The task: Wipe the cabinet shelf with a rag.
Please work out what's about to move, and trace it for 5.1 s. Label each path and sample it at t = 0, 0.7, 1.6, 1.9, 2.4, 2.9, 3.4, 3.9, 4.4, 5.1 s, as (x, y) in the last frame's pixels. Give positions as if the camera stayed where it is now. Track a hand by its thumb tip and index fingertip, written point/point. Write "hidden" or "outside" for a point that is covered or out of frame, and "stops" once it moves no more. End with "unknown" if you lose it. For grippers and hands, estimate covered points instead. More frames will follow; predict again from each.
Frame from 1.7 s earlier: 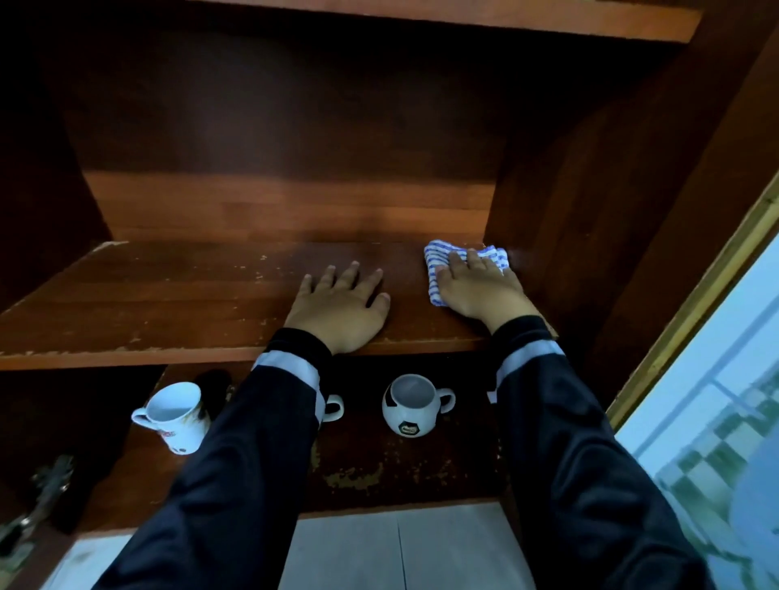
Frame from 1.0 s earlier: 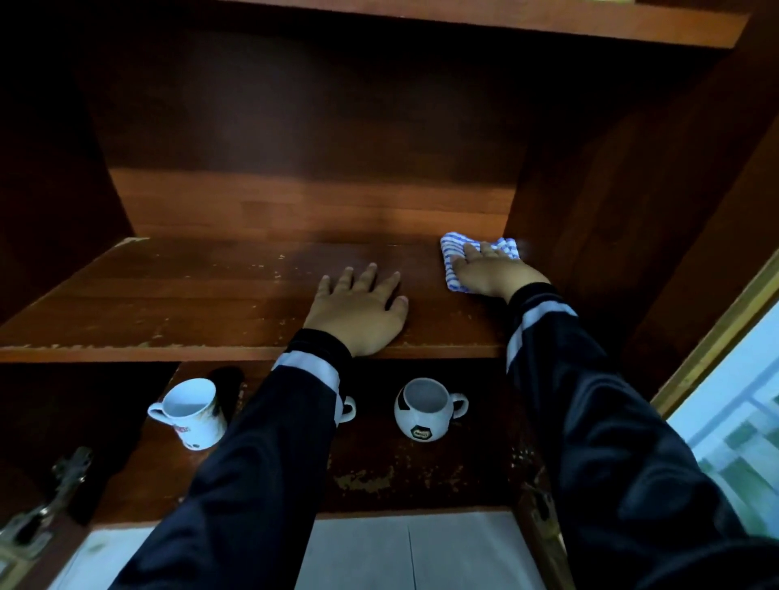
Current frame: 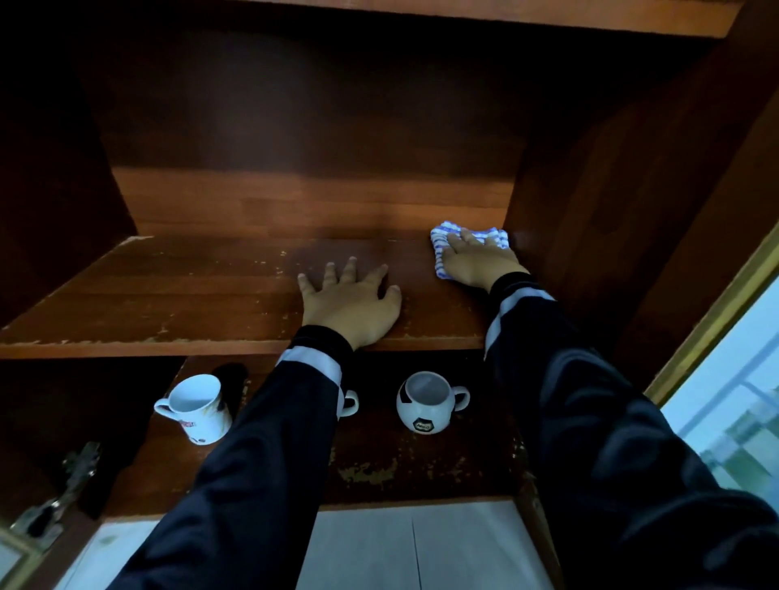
blue and white striped rag: (469, 249) (458, 249) (443, 254) (453, 258) (448, 268) (452, 282) (455, 289) (473, 292) (464, 290) (356, 286)
left hand: (395, 284)/(384, 261) (386, 284)/(373, 260) (382, 284)/(365, 262) (381, 283)/(364, 260) (381, 284)/(366, 261) (385, 285)/(373, 262) (388, 286)/(373, 263) (401, 289)/(382, 260) (384, 290)/(371, 264) (249, 276)/(250, 251)
right hand: (446, 248)/(453, 232) (429, 251)/(441, 241) (419, 253)/(418, 238) (423, 261)/(428, 242) (417, 265)/(421, 248) (427, 279)/(422, 258) (433, 285)/(425, 265) (454, 288)/(446, 266) (440, 288)/(437, 265) (328, 286)/(328, 261)

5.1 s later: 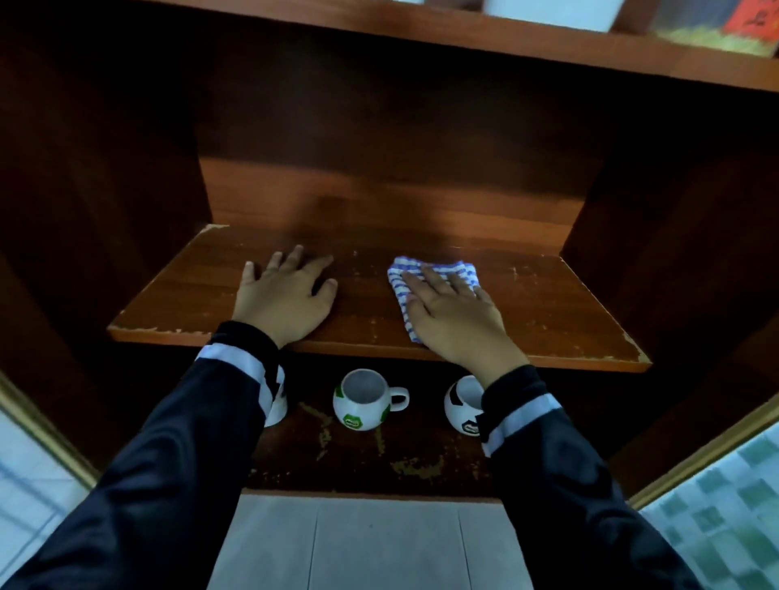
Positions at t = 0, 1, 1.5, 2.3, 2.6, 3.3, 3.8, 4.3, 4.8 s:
blue and white striped rag: (433, 294) (403, 297) (406, 278) (405, 255) (421, 257) (410, 256) (399, 263) (373, 263) (362, 257)
left hand: (334, 277)/(329, 251) (340, 288)/(329, 261) (340, 288)/(330, 259) (339, 287)/(330, 259) (340, 286)/(330, 257) (338, 284)/(330, 257) (328, 283)/(320, 259) (270, 273)/(269, 250) (272, 274)/(270, 249)
right hand: (410, 293)/(405, 267) (381, 293)/(379, 266) (381, 276)/(383, 253) (377, 254)/(383, 237) (397, 256)/(400, 239) (386, 256)/(388, 238) (379, 260)/(378, 244) (350, 262)/(350, 244) (334, 257)/(339, 240)

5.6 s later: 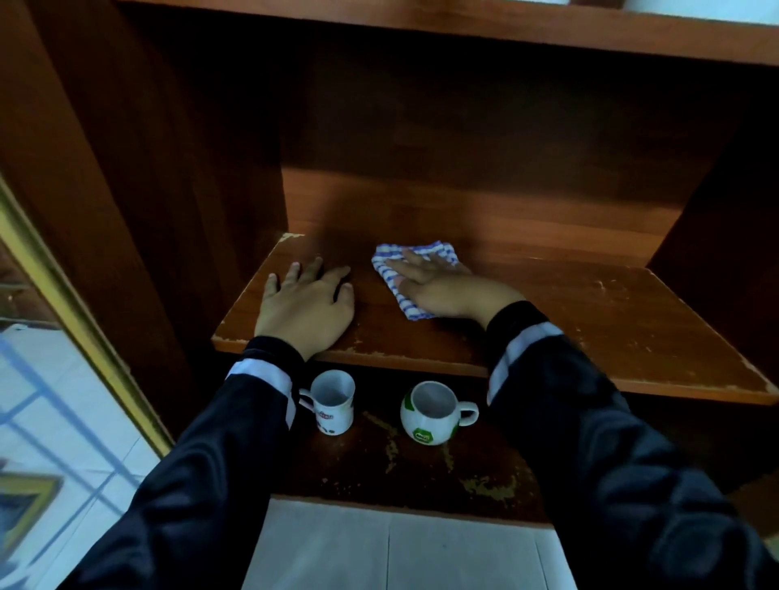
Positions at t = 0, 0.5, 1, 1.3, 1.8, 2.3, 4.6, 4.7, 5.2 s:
blue and white striped rag: (417, 276) (416, 290) (422, 299) (419, 284) (415, 284) (416, 288) (281, 317) (281, 318) (308, 298)
left hand: (348, 280)/(348, 260) (345, 284)/(343, 261) (345, 285)/(343, 260) (345, 285)/(342, 260) (345, 285)/(342, 260) (346, 284)/(343, 259) (172, 394)/(126, 329) (181, 394)/(142, 325) (266, 361)/(221, 307)
right hand: (397, 278)/(389, 259) (390, 287)/(390, 264) (391, 295)/(397, 270) (388, 280)/(394, 258) (386, 281)/(390, 259) (387, 283)/(391, 259) (272, 328)/(231, 317) (272, 328)/(226, 323) (298, 304)/(265, 287)

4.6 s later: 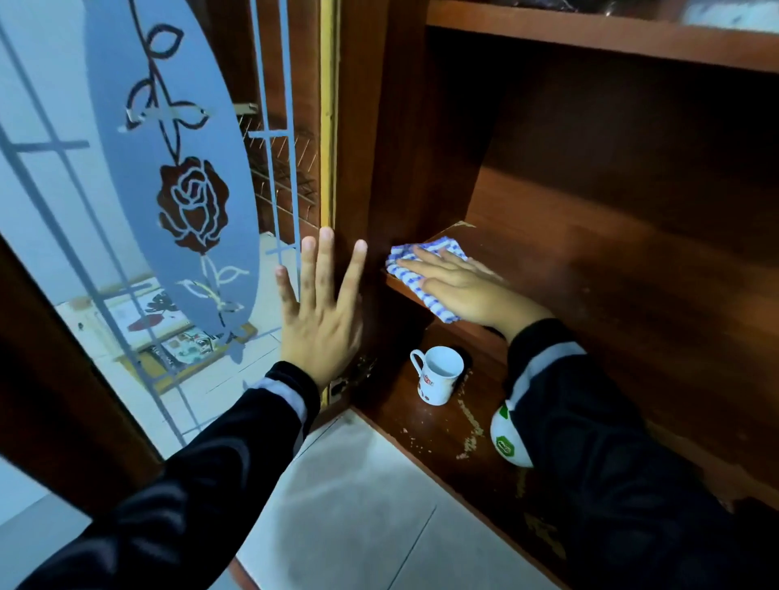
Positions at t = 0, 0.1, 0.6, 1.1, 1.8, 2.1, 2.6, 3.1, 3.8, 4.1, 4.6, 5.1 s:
blue and white striped rag: (432, 275) (432, 275) (458, 273) (474, 258) (486, 242) (487, 241) (496, 257) (536, 273) (543, 270) (539, 272) (566, 281) (583, 290)
left hand: (344, 291)/(343, 234) (349, 295)/(350, 236) (409, 299)/(396, 248) (439, 279)/(432, 245) (442, 276)/(442, 245) stops
right hand: (422, 279)/(398, 260) (422, 278)/(394, 262) (448, 274)/(429, 252) (462, 258)/(453, 239) (465, 243)/(474, 240) (463, 234)/(469, 230) (466, 248)/(472, 232) (493, 262)/(528, 247) (512, 258)/(535, 250) (513, 263)/(529, 251) (536, 267)/(557, 258) (550, 276)/(570, 264)

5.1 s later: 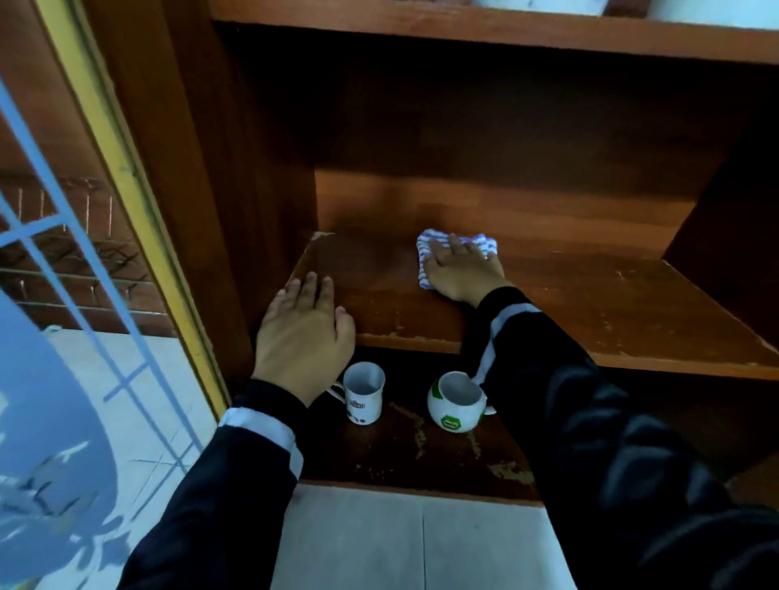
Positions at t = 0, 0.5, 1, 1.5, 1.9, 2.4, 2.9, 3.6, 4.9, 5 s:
blue and white striped rag: (456, 258) (467, 264) (479, 278) (477, 284) (476, 293) (503, 280) (501, 275) (507, 276) (529, 288) (532, 292)
left hand: (339, 303)/(323, 272) (379, 287)/(368, 258) (389, 279)/(379, 254) (390, 279)/(380, 254) (387, 281)/(376, 256) (436, 277)/(419, 252) (440, 279)/(421, 254) (441, 280)/(423, 254) (449, 284)/(437, 259) (450, 285)/(447, 261)
right hand: (428, 256)/(434, 238) (442, 264)/(443, 243) (450, 274)/(454, 254) (454, 281)/(451, 258) (458, 292)/(449, 265) (480, 277)/(478, 254) (475, 271)/(479, 252) (483, 271)/(482, 251) (506, 282)/(502, 260) (508, 288)/(504, 265)

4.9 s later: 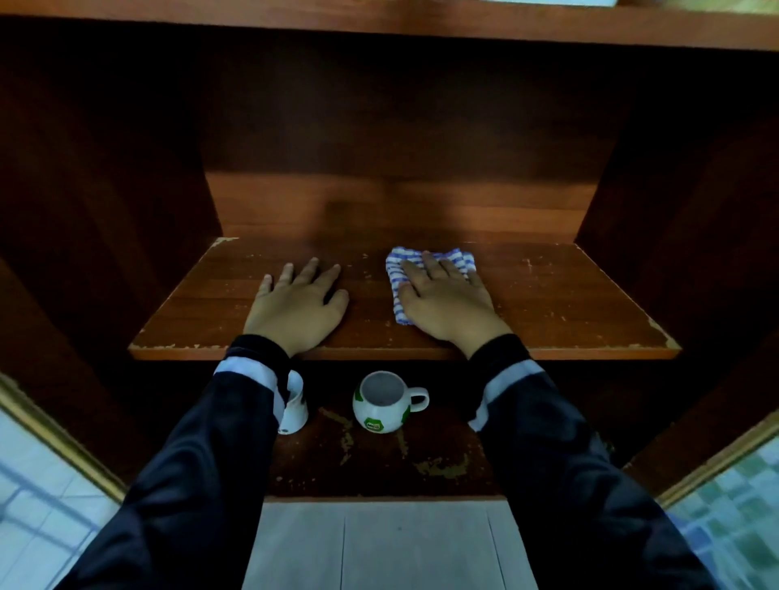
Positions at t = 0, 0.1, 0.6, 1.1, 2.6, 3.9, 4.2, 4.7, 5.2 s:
blue and white striped rag: (431, 283) (432, 287) (443, 279) (461, 279) (520, 277) (580, 293) (572, 279) (562, 264) (550, 269)
left hand: (345, 286)/(338, 260) (345, 287)/(348, 261) (391, 289)/(376, 260) (390, 292)/(377, 264) (452, 293)/(431, 264) (487, 291)/(467, 264) stops
right hand: (403, 280)/(406, 256) (404, 286)/(406, 261) (418, 278)/(419, 254) (437, 277)/(435, 255) (496, 275)/(493, 254) (556, 289)/(549, 265) (548, 278)/(544, 257) (537, 262)/(547, 247) (524, 267)/(516, 248)

